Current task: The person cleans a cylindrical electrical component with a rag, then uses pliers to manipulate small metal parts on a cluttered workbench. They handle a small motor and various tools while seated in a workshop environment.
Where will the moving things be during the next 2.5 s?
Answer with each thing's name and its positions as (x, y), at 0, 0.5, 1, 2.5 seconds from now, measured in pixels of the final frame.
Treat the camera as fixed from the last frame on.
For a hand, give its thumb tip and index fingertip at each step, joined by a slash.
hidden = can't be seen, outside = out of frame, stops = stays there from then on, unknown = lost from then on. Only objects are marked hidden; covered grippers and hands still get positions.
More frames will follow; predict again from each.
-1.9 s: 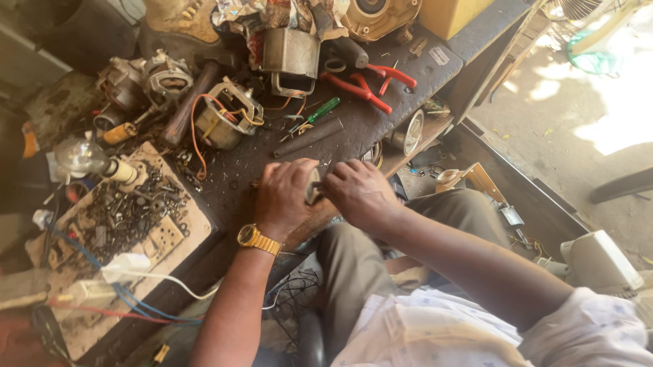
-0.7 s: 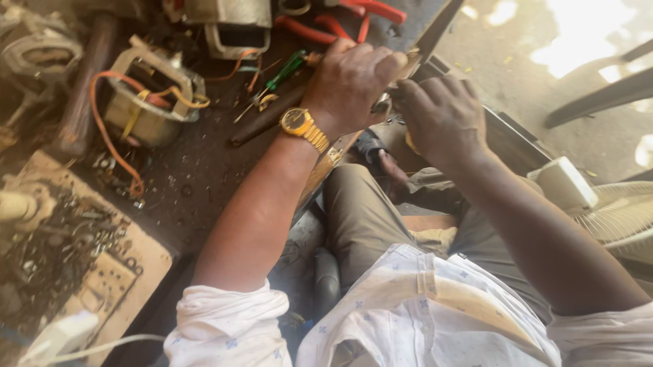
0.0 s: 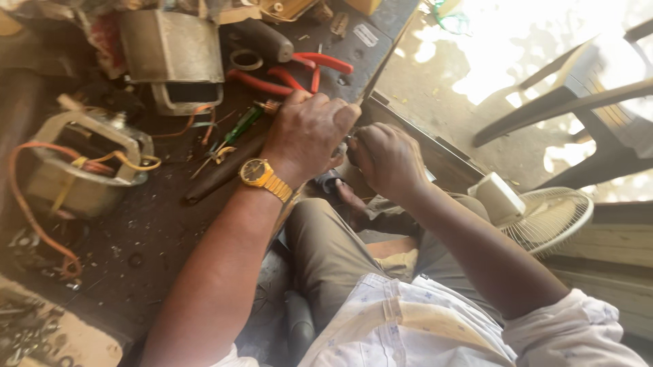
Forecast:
motor rotor with shaft and fan disc: (332, 141) (336, 150) (336, 155) (336, 145)
left hand: (343, 143)/(355, 109) (346, 155)/(348, 125) (344, 145)/(354, 133) (362, 149)/(354, 144)
right hand: (352, 146)/(359, 141) (362, 145)/(360, 165) (366, 161)/(365, 165) (366, 153)/(363, 163)

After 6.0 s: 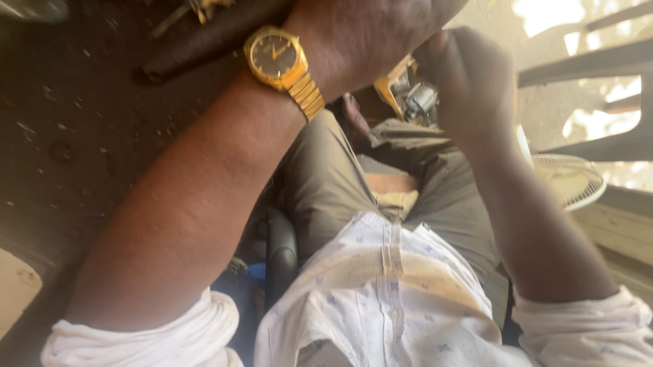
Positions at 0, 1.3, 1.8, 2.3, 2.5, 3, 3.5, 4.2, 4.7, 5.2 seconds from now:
motor rotor with shaft and fan disc: hidden outside (540, 26) (541, 159) (552, 160) (530, 176) (500, 181) (504, 168) (559, 159) (642, 104)
left hand: (434, 19)/(434, 13) outside (579, 26)/outside (556, 165)/(596, 150) (574, 172)/(619, 158) (555, 191)/(585, 176) (500, 203)/(540, 176) (525, 189)/(550, 164) (599, 172)/(626, 155) outside
right hand: (446, 50)/(448, 48) (494, 22)/(481, 32) (510, 75)/(540, 55) (533, 180)/(548, 179) (539, 180)/(537, 183) (528, 198)/(525, 197) (510, 204)/(513, 201) (513, 193)/(506, 194) (568, 177)/(544, 182) (645, 128)/(629, 136)

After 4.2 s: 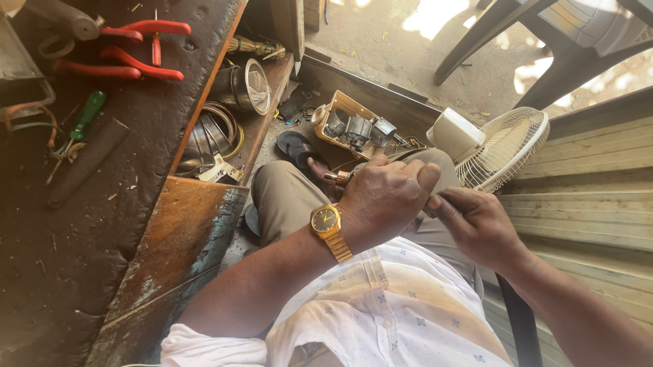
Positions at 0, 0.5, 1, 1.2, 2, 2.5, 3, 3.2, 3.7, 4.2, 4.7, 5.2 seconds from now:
motor rotor with shaft and fan disc: (403, 196) (421, 175) (434, 101) (475, 60) (465, 92) (434, 101) (423, 124) (429, 155) (457, 150) (545, 144) (546, 156) (555, 86)
small dark abrasive rag: hidden hidden hidden hidden hidden hidden hidden hidden (504, 165) (603, 151) (600, 170) (570, 114)
left hand: (431, 203)/(424, 178) (450, 174)/(447, 157) (469, 86)/(484, 61) (505, 51)/(541, 14) (508, 93)/(525, 55) (466, 106)/(482, 66) (444, 164)/(449, 92) (446, 206)/(453, 111) (472, 167)/(457, 146) (554, 180)/(540, 152) (537, 192)/(543, 149) (567, 111)/(592, 76)
right hand: (432, 206)/(432, 207) (451, 175)/(446, 184) (464, 106)/(467, 112) (510, 75)/(512, 88) (499, 110)/(499, 105) (468, 114)/(469, 107) (442, 146)/(448, 127) (453, 168)/(458, 150) (493, 162)/(494, 143) (583, 159)/(596, 132) (578, 179)/(611, 150) (571, 116)/(558, 117)

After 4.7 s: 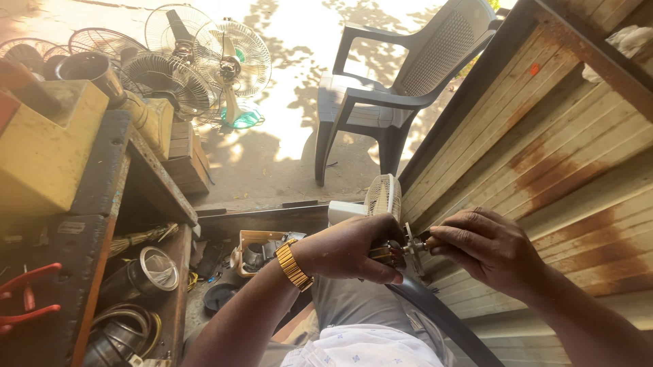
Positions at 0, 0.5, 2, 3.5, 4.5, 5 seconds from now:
motor rotor with shaft and fan disc: (398, 251) (389, 198) (364, 248) (377, 279) (370, 308) (366, 327)
small dark abrasive rag: (439, 245) (423, 203) (400, 250) (414, 276) (414, 304) (398, 324)
left hand: (398, 282)/(401, 244) (395, 215)/(391, 191) (367, 257)/(357, 237) (378, 292)/(362, 271) (371, 329)/(359, 295) (370, 345)/(357, 311)
right hand: (435, 255)/(430, 231) (423, 205)/(420, 207) (395, 246)/(391, 238) (403, 279)/(403, 270) (411, 311)/(400, 294) (396, 330)/(387, 311)

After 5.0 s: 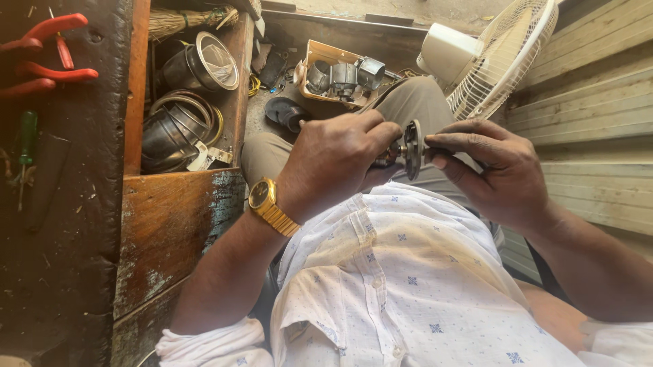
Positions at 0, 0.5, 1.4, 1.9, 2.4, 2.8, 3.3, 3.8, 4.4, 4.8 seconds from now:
motor rotor with shaft and fan disc: (398, 151) (394, 175) (388, 170) (386, 189) (365, 194) (274, 209) (186, 264) (77, 269) (117, 272) (119, 264)
small dark abrasive rag: (439, 155) (441, 172) (431, 167) (436, 175) (406, 186) (322, 192) (218, 230) (97, 314) (58, 233) (39, 191)
left hand: (398, 171)/(395, 130) (394, 195)/(389, 158) (398, 195)/(389, 156) (399, 217)/(391, 181) (367, 220)/(358, 183) (284, 230)/(257, 198) (205, 280)/(158, 264) (95, 276)/(45, 277) (117, 270)/(96, 261) (121, 274)/(100, 262)
right hand: (434, 161)/(430, 138) (431, 180)/(438, 158) (429, 176)/(430, 159) (432, 192)/(438, 174) (405, 200)/(401, 186) (317, 204)/(304, 189) (216, 241)/(200, 230) (115, 323)/(122, 320) outside (39, 226)/(38, 208)

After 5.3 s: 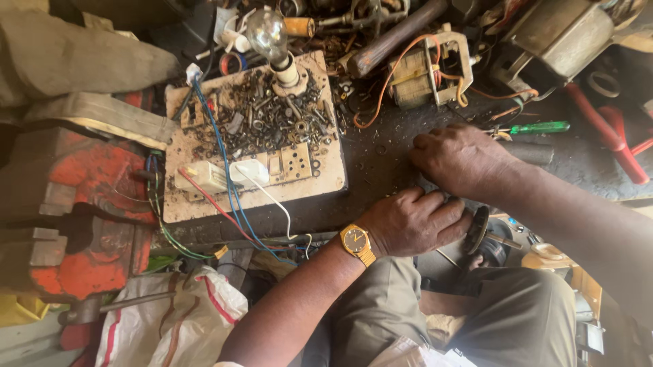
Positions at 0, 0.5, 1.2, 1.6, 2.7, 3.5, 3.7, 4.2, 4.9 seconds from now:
motor rotor with shaft and fan disc: (469, 227) (468, 219) (461, 211) (462, 208) (451, 207) (451, 210) (448, 209) (458, 215) (453, 218)
small dark abrasive rag: (561, 220) (568, 249) (538, 271) (520, 214) (482, 216) (483, 232) (478, 232) (478, 235) (479, 238)
left hand: (450, 229)/(465, 216) (449, 222)/(461, 205) (443, 222)/(456, 197) (446, 215)/(455, 197) (440, 211)/(450, 192) (436, 206)/(448, 195) (436, 208)/(448, 197) (447, 212)/(455, 195) (441, 208)/(454, 197)
right hand: (433, 168)/(427, 162) (552, 258)/(554, 242) (528, 274)/(522, 258) (494, 217)/(503, 204) (478, 214)/(472, 201) (484, 213)/(484, 223) (473, 223)/(476, 217) (472, 225)/(477, 219) (483, 230)/(477, 232)

